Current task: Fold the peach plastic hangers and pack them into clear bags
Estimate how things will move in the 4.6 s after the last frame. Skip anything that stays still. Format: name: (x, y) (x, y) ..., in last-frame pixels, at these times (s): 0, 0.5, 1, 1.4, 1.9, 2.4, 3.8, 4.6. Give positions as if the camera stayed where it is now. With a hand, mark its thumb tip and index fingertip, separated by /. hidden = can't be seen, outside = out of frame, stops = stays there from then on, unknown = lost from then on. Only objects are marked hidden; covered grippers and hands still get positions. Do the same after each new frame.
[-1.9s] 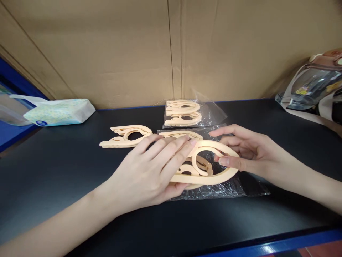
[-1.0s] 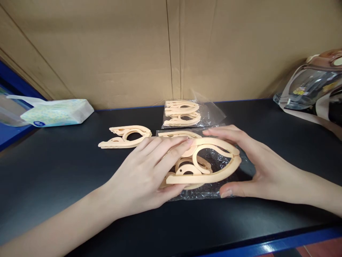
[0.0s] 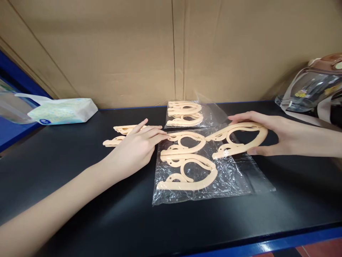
peach folding hanger: (238, 140) (209, 151) (197, 156) (196, 156) (195, 152) (193, 152) (192, 148) (192, 148)
peach folding hanger: (127, 133) (127, 133) (127, 133) (127, 133) (127, 133) (127, 133) (154, 134) (203, 156)
clear plastic bag of hangers: (204, 164) (218, 176) (220, 179) (219, 179) (214, 174) (214, 174) (213, 169) (213, 169)
left hand: (153, 142)/(170, 138) (165, 147)/(175, 148) (169, 148)/(176, 149) (172, 153)/(177, 148) (173, 146)/(175, 145) (175, 173)/(157, 171) (155, 148)/(159, 122) (189, 173)/(189, 134)
right hand: (244, 148)/(229, 123) (229, 161)/(216, 122) (223, 159)/(210, 121) (219, 159)/(207, 124) (216, 160)/(208, 129) (216, 158)/(207, 131) (234, 135)/(228, 125) (225, 155)/(214, 134)

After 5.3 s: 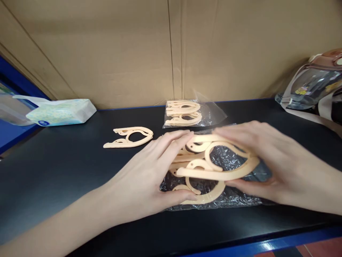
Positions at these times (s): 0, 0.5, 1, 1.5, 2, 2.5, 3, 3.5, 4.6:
peach folding hanger: (219, 158) (268, 158) (235, 176) (219, 180) (212, 184) (204, 185) (196, 185) (195, 184) (194, 181)
clear plastic bag of hangers: (209, 175) (209, 175) (208, 169) (208, 170) (209, 172) (209, 171) (209, 171) (209, 170) (207, 167)
left hand: (192, 190)/(194, 136) (158, 204)/(167, 154) (159, 207)/(168, 154) (161, 170)/(171, 157) (157, 196)/(171, 158) (162, 198)/(161, 172) (162, 197)/(166, 172) (163, 191)/(166, 171) (163, 156)/(165, 137)
right hand: (226, 175)/(210, 131) (279, 180)/(266, 134) (257, 192)/(235, 143) (251, 187)/(225, 152) (247, 196)/(223, 160) (247, 200)/(225, 155) (236, 203)/(215, 157) (230, 195)/(211, 154) (213, 155)/(205, 125)

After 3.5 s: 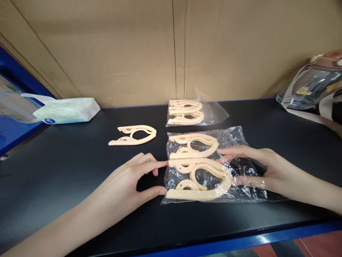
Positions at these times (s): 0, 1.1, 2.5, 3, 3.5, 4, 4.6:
peach folding hanger: (134, 136) (134, 136) (134, 134) (134, 123) (201, 148) (228, 141) (247, 142)
left hand: (167, 186)/(170, 167) (167, 152)/(169, 134) (133, 145)/(137, 123) (136, 130)/(132, 111) (195, 162)/(203, 117) (214, 174)/(212, 121) (167, 167)/(174, 132)
right hand: (233, 189)/(215, 150) (216, 152)/(208, 123) (229, 135)/(221, 112) (233, 129)/(224, 119) (222, 171)/(211, 130) (232, 160)/(218, 120) (252, 153)/(230, 120)

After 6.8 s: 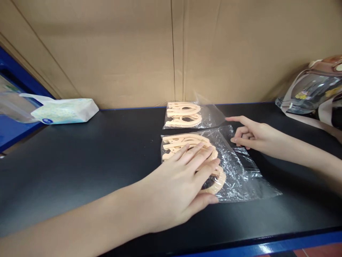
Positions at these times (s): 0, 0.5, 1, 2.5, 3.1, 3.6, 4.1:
peach folding hanger: (190, 155) (190, 155) (190, 155) (190, 155) (207, 153) (239, 138) (258, 98)
clear plastic bag of hangers: (208, 166) (211, 171) (204, 173) (201, 170) (216, 167) (251, 147) (263, 109)
left hand: (221, 199)/(219, 166) (235, 199)/(228, 158) (234, 203)/(229, 161) (221, 193)/(206, 137) (238, 188)/(212, 129) (199, 108)/(210, 96) (199, 107)/(201, 109)
right hand: (230, 139)/(223, 122) (236, 126)/(228, 107) (226, 135)/(218, 113) (216, 144)/(212, 138) (213, 144)/(206, 139) (244, 135)/(231, 129) (262, 100)/(252, 98)

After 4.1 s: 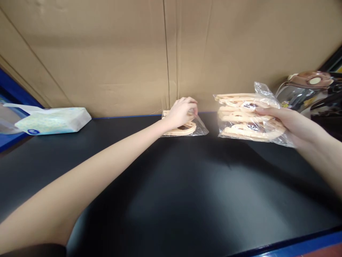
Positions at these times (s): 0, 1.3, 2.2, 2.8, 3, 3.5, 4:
clear plastic bag of hangers: (252, 118) (179, 117) (180, 118) stops
left hand: (194, 116)/(196, 118) (173, 108)/(174, 109) (173, 112)/(168, 108) (181, 173)/(177, 148) stops

